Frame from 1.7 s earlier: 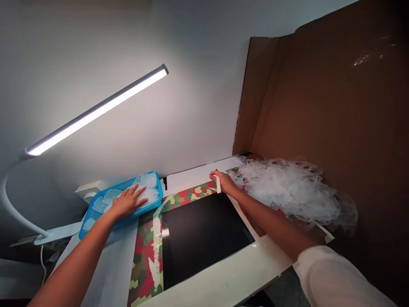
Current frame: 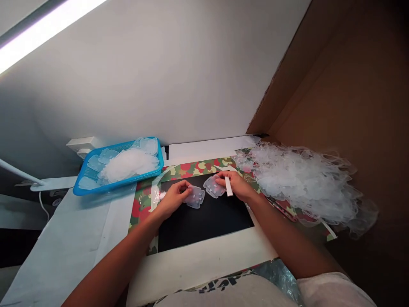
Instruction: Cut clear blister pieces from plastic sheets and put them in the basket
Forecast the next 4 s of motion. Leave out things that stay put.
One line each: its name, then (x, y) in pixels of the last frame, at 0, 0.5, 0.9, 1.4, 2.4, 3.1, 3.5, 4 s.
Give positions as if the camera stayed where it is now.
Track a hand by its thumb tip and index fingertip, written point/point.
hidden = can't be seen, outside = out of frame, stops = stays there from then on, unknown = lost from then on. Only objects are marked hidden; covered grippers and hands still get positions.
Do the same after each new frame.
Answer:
clear plastic blister piece: (195, 197) (190, 193) (191, 192) (191, 192) (191, 192) (192, 195) (192, 195) (190, 190)
clear plastic blister piece: (214, 186) (213, 186) (214, 187) (215, 189) (211, 190) (214, 196) (214, 196) (211, 203)
white craft knife: (228, 185) (233, 181) (233, 182) (230, 185) (231, 182) (240, 188) (235, 183) (221, 202)
left hand: (196, 190)/(194, 192) (181, 176)/(193, 180) (176, 173)/(192, 178) (173, 172)/(192, 177) (176, 173)/(192, 176) (182, 195)/(195, 182) (182, 180)/(187, 181) (194, 190)/(189, 191)
right hand: (214, 180)/(212, 181) (218, 173)/(212, 178) (218, 173)/(214, 179) (215, 177)/(214, 180) (215, 177)/(209, 178) (221, 178)/(216, 181) (221, 172)/(224, 180) (212, 201)/(210, 195)

